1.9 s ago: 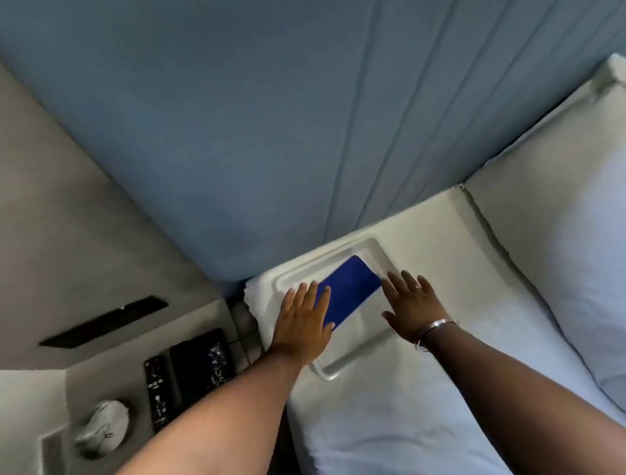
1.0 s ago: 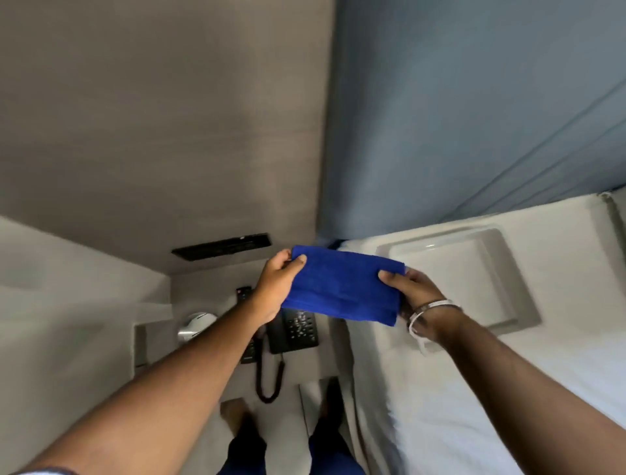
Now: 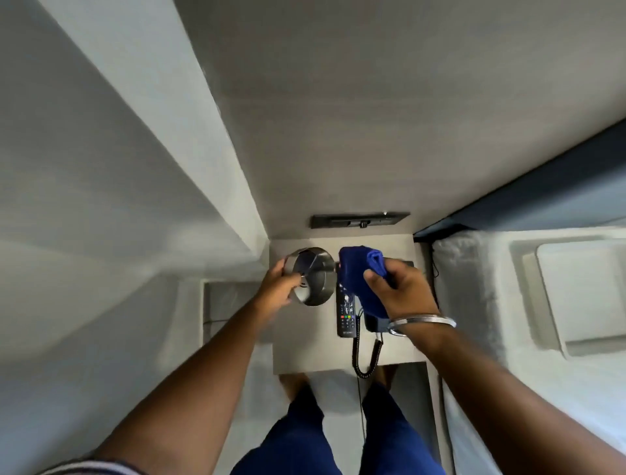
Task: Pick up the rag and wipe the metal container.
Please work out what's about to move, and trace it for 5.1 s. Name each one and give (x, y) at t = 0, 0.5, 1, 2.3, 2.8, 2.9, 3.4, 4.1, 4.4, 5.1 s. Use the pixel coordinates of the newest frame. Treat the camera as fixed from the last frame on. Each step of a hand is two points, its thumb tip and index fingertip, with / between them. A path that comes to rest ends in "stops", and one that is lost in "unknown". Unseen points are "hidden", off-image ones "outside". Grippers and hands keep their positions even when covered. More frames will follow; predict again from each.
blue microfiber cloth: (362, 277) (469, 64) hidden hidden hidden hidden hidden hidden hidden hidden
round steel ashtray: (311, 276) (278, 171) hidden hidden hidden hidden hidden hidden hidden hidden
left hand: (301, 279)/(303, 262) (244, 78)/(394, 73) unknown
right hand: (366, 272)/(365, 269) (393, 335)/(309, 221) unknown

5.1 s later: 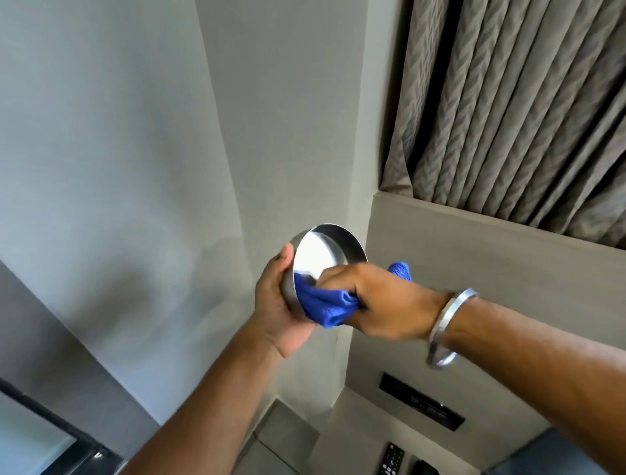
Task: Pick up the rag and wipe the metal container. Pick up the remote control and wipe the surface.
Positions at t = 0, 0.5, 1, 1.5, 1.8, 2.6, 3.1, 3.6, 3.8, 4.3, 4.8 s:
blue microfiber cloth: (333, 304) (327, 282) (337, 304) (435, 360) (422, 469) outside outside (461, 435) (430, 340) (277, 233) (242, 294)
round steel ashtray: (323, 266) (305, 274) (305, 272) (336, 372) (334, 446) (356, 457) (343, 447) (343, 447) (343, 447) (343, 447) hidden
black remote control: (390, 460) (390, 460) (390, 460) (390, 460) (390, 460) (390, 460) (404, 453) (394, 353) (353, 327) (290, 316) (220, 304)
left hand: (302, 245)/(343, 248) (284, 252)/(327, 241) (302, 267)/(338, 266) (321, 359)/(334, 361) (323, 419)/(329, 428) (351, 427)/(340, 417) (409, 450)/(396, 447) (379, 323)/(392, 343) (333, 277)/(366, 307) unknown
right hand: (345, 310)/(337, 319) (356, 285)/(341, 294) (351, 248)/(342, 246) (447, 348)/(441, 340) (435, 442)/(431, 453) outside outside (500, 417)/(470, 408) (469, 318)/(444, 312) (263, 266)/(238, 249) (253, 300)/(222, 314)

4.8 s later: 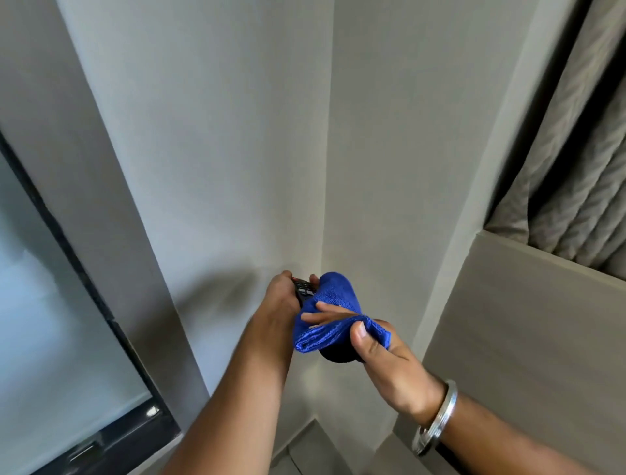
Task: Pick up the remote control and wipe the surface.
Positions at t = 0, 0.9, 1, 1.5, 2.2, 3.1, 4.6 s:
blue microfiber cloth: (335, 311) (365, 256) (340, 248) (350, 310) (368, 320) (376, 333) (387, 382)
black remote control: (321, 318) (341, 297) (337, 298) (311, 319) (305, 341) (280, 328) (268, 322)
left hand: (295, 272)/(306, 281) (303, 213)/(345, 223) (297, 211)/(338, 222) (287, 222)/(325, 240) (297, 235)/(337, 257) (277, 217)/(323, 235) (268, 210)/(316, 228)
right hand: (348, 321)/(310, 325) (353, 234)/(340, 222) (334, 252)/(322, 229) (344, 290)/(325, 274) (356, 295)/(341, 283) (354, 284)/(323, 266) (365, 347)/(329, 322)

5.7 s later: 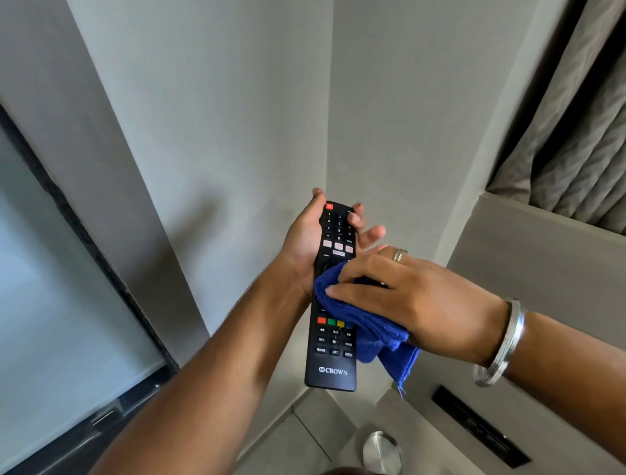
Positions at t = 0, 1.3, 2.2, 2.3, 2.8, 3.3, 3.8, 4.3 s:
blue microfiber cloth: (367, 323) (367, 354) (382, 361) (393, 378) (430, 378) (444, 409) (366, 349) (452, 331)
black remote control: (335, 292) (344, 283) (332, 277) (337, 285) (343, 292) (344, 292) (350, 284) (373, 313)
left hand: (324, 185)/(368, 211) (326, 186)/(366, 210) (315, 180)/(355, 201) (318, 186)/(358, 207) (325, 193)/(364, 214) (331, 189)/(374, 212) (330, 186)/(375, 203) (360, 211)/(397, 235)
right hand: (362, 305)/(335, 288) (342, 318)/(323, 304) (364, 343)/(343, 333) (369, 355)/(349, 349) (407, 343)/(379, 340) (413, 371)/(394, 375) (371, 360)/(347, 337) (421, 293)/(394, 268)

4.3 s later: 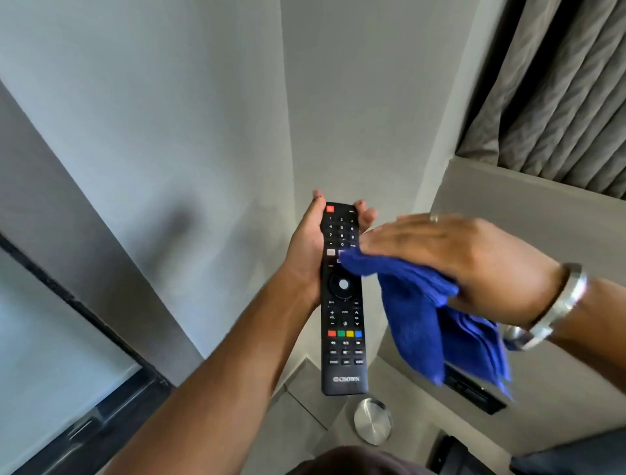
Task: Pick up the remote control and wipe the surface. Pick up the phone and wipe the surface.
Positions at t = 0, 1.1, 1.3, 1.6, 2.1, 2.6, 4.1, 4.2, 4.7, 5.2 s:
blue microfiber cloth: (425, 309) (500, 448) (523, 454) (498, 458) outside outside outside outside outside outside
black remote control: (343, 297) (399, 392) (424, 425) (416, 435) (432, 432) stops
left hand: (325, 188)/(366, 210) (403, 342)/(417, 370) (424, 381)/(428, 405) (415, 394)/(412, 405) (463, 430)/(457, 415) (470, 434)/(455, 416) (478, 440)/(462, 431) (477, 439)/(462, 430) (478, 441)/(462, 428) (479, 443)/(462, 424)
right hand: (392, 272)/(363, 247) (511, 447)/(494, 417) (536, 456)/(527, 431) outside/(502, 464) outside outside outside outside outside outside

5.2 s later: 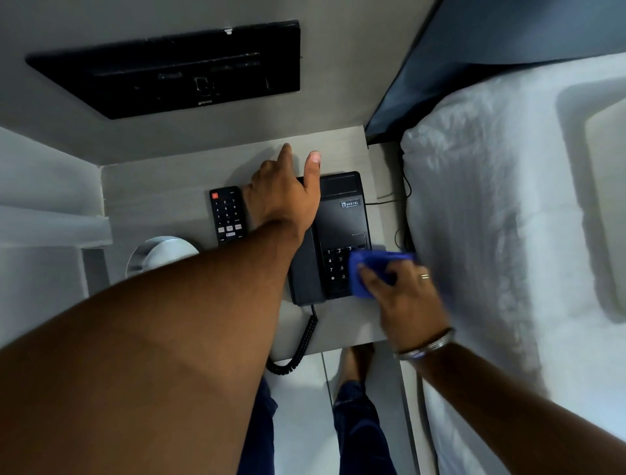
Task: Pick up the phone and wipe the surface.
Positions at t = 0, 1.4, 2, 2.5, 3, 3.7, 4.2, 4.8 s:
blue microfiber cloth: (377, 269) (370, 305) (355, 277) (341, 300) (326, 228) (309, 199) (316, 239) (324, 300)
black corded telephone: (331, 238) (331, 238) (331, 238) (331, 238) (331, 238) (331, 238) (331, 238) (323, 249)
left hand: (313, 156)/(284, 147) (314, 157)/(286, 154) (304, 161)/(290, 162) (291, 163)/(282, 141) (301, 258)/(264, 242) (270, 152)/(267, 155) (322, 172)/(308, 187) (300, 165)/(293, 167)
right hand: (381, 305)/(367, 269) (374, 343)/(357, 306) (367, 314)/(351, 276) (338, 341)/(305, 314) (346, 252)/(325, 215) (326, 211)/(302, 191) (304, 272)/(282, 247) (338, 335)/(313, 318)

